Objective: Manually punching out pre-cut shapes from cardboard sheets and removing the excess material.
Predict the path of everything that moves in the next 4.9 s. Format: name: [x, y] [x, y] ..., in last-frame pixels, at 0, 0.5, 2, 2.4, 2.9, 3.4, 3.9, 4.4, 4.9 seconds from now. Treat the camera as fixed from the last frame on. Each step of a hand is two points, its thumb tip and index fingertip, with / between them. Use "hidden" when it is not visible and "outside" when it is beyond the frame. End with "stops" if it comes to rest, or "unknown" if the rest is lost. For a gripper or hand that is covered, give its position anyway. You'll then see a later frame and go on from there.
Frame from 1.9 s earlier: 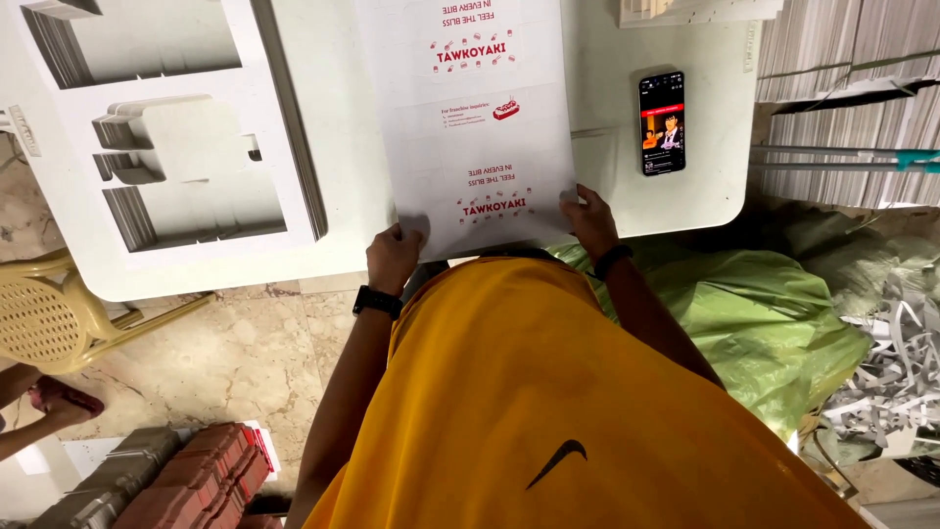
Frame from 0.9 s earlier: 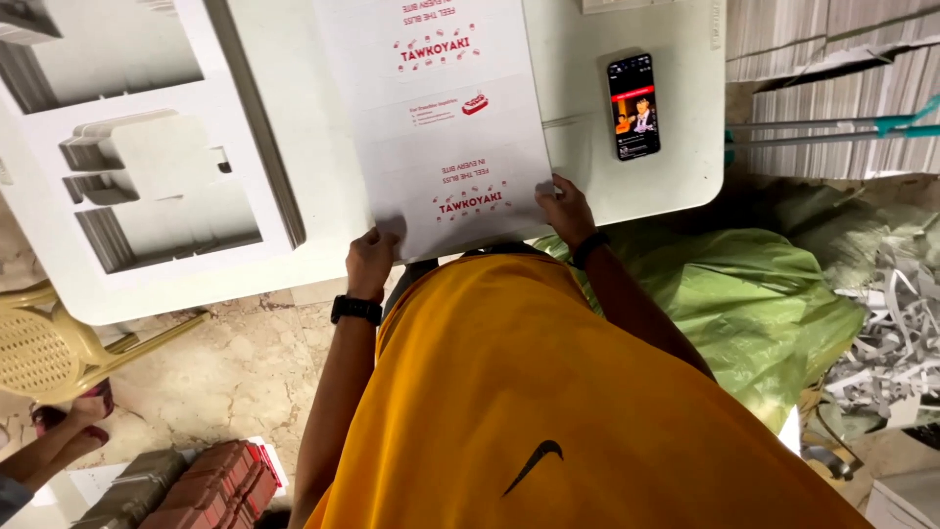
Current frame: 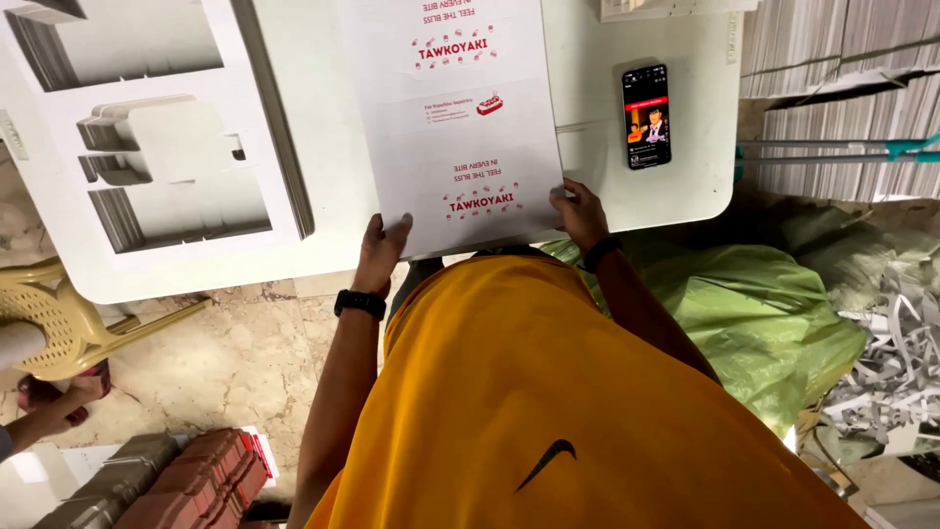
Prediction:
stack of white Tawkoyaki-printed cardboard sheets: [455, 91] [458, 91] [455, 92] [455, 84] [447, 68] [463, 42] [444, 168] [471, 214] [500, 202]
left hand: [416, 211]/[406, 213] [412, 216]/[401, 217] [406, 211]/[397, 217] [399, 201]/[399, 215] [389, 182]/[391, 193] [415, 210]/[407, 216] [336, 156]/[260, 147] [362, 197]/[350, 200] [345, 181]/[220, 107]
right hand: [550, 195]/[561, 182] [553, 186]/[563, 185] [531, 183]/[546, 185] [544, 175]/[552, 178] [566, 149]/[556, 155] [532, 95]/[548, 95] [664, 256]/[600, 245] [621, 283]/[610, 264] [659, 269]/[767, 244]

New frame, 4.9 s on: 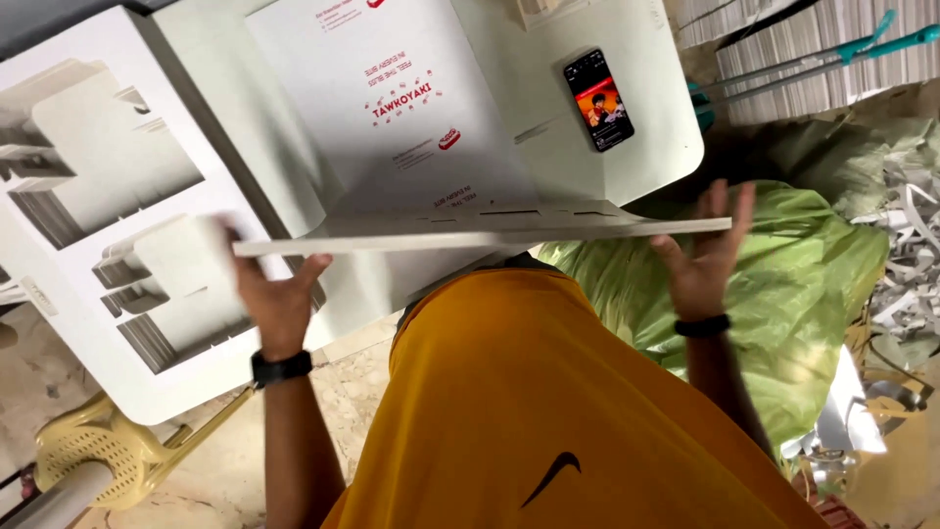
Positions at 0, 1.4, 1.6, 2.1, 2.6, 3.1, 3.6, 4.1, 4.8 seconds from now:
stack of white Tawkoyaki-printed cardboard sheets: [477, 226] [399, 208] [381, 144] [409, 135] [421, 150] [422, 148] [407, 139] [404, 139] [452, 134]
left hand: [334, 251]/[207, 224] [265, 202]/[181, 167] [205, 123]/[37, 120] [388, 219]/[372, 225] [383, 222]/[378, 235] [388, 225]/[376, 235] [392, 221]/[381, 240] [352, 160]/[352, 194] [397, 231]/[385, 221]
right hand: [646, 240]/[737, 187] [592, 236]/[603, 228] [560, 248]/[584, 237] [499, 176]/[511, 174] [499, 188]/[530, 186] [426, 227]/[441, 239] [393, 217]/[407, 230] [387, 195]/[410, 229] [431, 223]/[444, 238]

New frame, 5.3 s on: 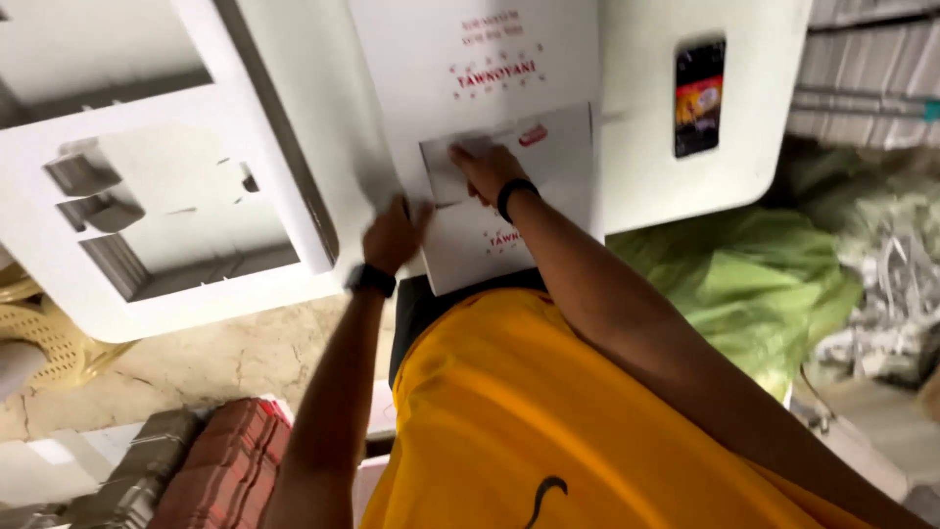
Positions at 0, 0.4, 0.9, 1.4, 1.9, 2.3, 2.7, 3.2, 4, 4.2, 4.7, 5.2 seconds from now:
stack of white Tawkoyaki-printed cardboard sheets: [492, 106] [502, 117] [503, 122] [498, 127] [500, 157] [501, 155] [506, 160] [507, 146] [493, 148] [491, 137] [488, 127] [491, 134]
left hand: [432, 199]/[409, 208] [455, 251]/[434, 255] [441, 260]/[423, 252] [436, 261]/[425, 254] [488, 255]/[461, 260] [498, 256]/[489, 259] [513, 269]/[509, 272] [431, 275]/[443, 275] [465, 266]/[477, 293] [422, 273]/[418, 277] [421, 245]/[403, 233] [437, 226]/[423, 239]
right hand: [445, 144]/[470, 192] [459, 156]/[472, 193] [607, 193]/[624, 178] [594, 213]/[597, 200] [564, 228]/[571, 197] [511, 260]/[490, 180] [522, 243]/[488, 180] [501, 238]/[495, 203] [461, 260]/[489, 267] [462, 260]/[486, 269] [447, 220]/[460, 241] [434, 208]/[448, 224]

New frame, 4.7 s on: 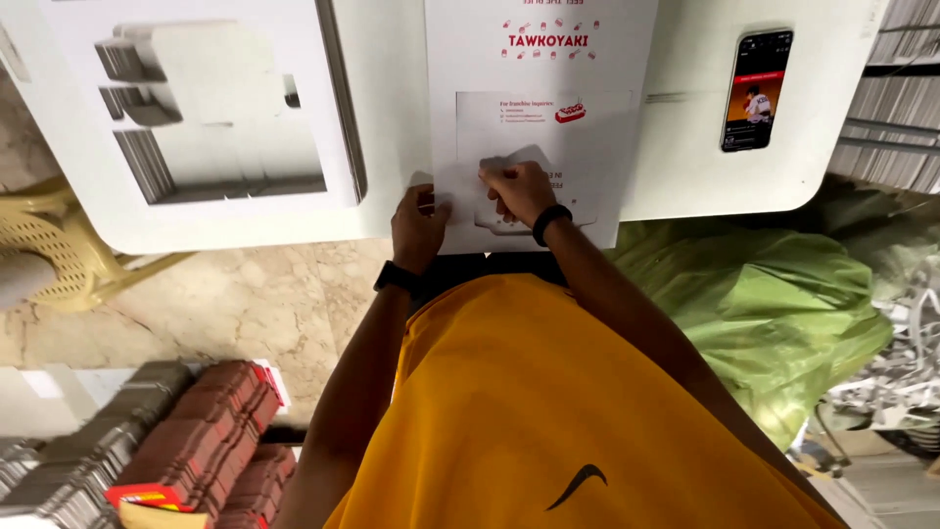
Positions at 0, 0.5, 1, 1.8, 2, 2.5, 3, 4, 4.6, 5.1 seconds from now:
stack of white Tawkoyaki-printed cardboard sheets: [538, 85] [538, 95] [540, 100] [539, 101] [537, 96] [541, 96] [535, 102] [551, 104] [542, 90] [537, 100]
left hand: [449, 201]/[432, 188] [469, 184]/[452, 196] [456, 215]/[436, 191] [460, 193]/[448, 199] [462, 194]/[453, 200] [464, 176]/[441, 190] [470, 171]/[454, 185] [474, 194]/[465, 208] [461, 181]/[436, 193] [460, 182]/[433, 169]
right hand: [481, 174]/[491, 199] [468, 164]/[480, 183] [471, 193]/[490, 208] [473, 194]/[489, 212] [480, 193]/[488, 212] [486, 183]/[491, 207] [488, 184]/[490, 200] [487, 200]/[488, 214] [476, 197]/[486, 209] [489, 192]/[495, 206]

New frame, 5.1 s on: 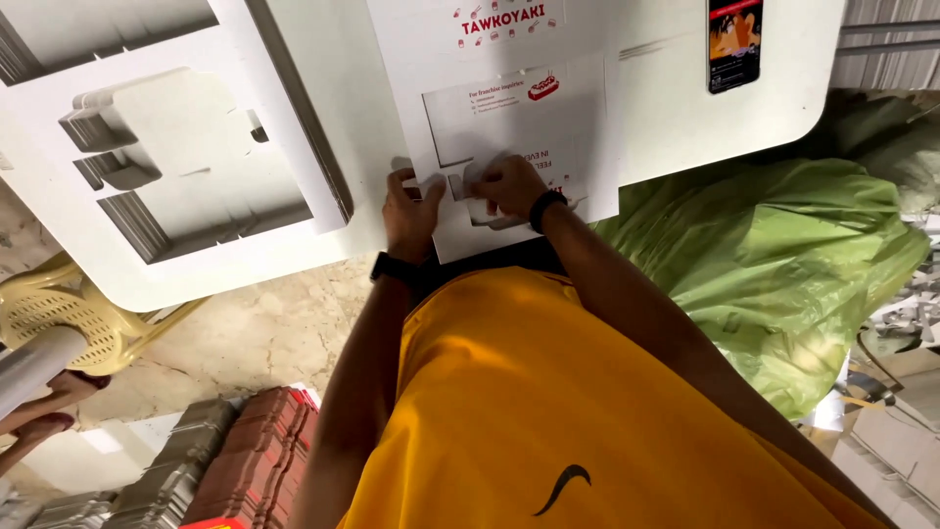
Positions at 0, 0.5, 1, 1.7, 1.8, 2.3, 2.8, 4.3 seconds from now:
left hand: [441, 181]/[412, 173] [455, 156]/[428, 170] [459, 155]/[432, 177] [449, 183]/[436, 191] [452, 186]/[438, 194] [460, 167]/[443, 195] [469, 175]/[448, 206] [483, 195]/[443, 200]
right hand: [472, 185]/[481, 198] [456, 162]/[462, 186] [471, 171]/[475, 192] [456, 189]/[476, 208] [456, 189]/[477, 205] [458, 186]/[479, 202] [481, 190]/[490, 203] [488, 209]/[510, 220]

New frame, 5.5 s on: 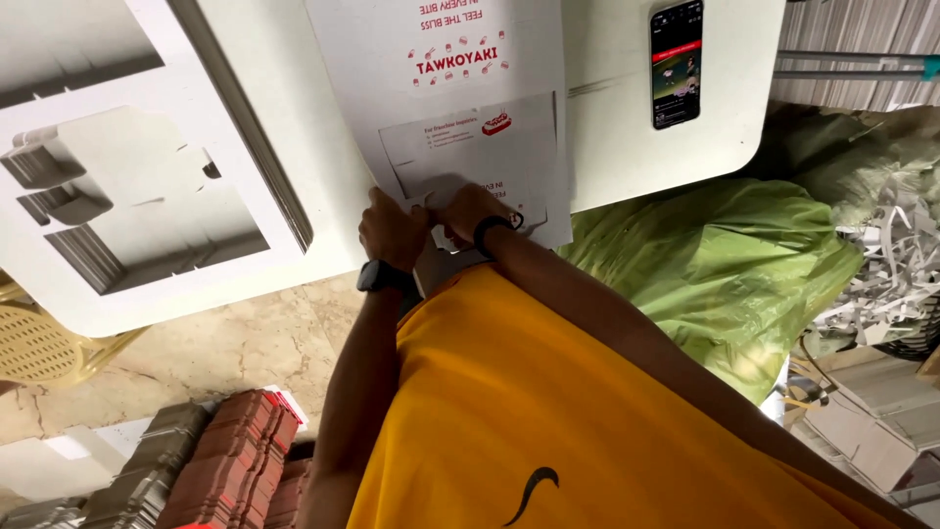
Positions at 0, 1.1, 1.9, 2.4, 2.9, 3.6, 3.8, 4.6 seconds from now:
stack of white Tawkoyaki-printed cardboard sheets: [455, 106] [453, 99] [456, 103] [451, 105] [455, 100] [443, 88] [441, 92] [449, 102]
left hand: [417, 210]/[395, 205] [418, 200]/[383, 194] [416, 183]/[398, 197] [411, 190]/[382, 199] [403, 191]/[387, 198] [396, 189]/[383, 198] [394, 180]/[383, 188] [412, 212]/[361, 179]
right hand: [421, 218]/[446, 239] [413, 205]/[435, 225] [408, 174]/[435, 206] [418, 218]/[444, 235] [430, 205]/[448, 228] [421, 196]/[443, 217] [421, 196]/[439, 208] [486, 182]/[493, 192]

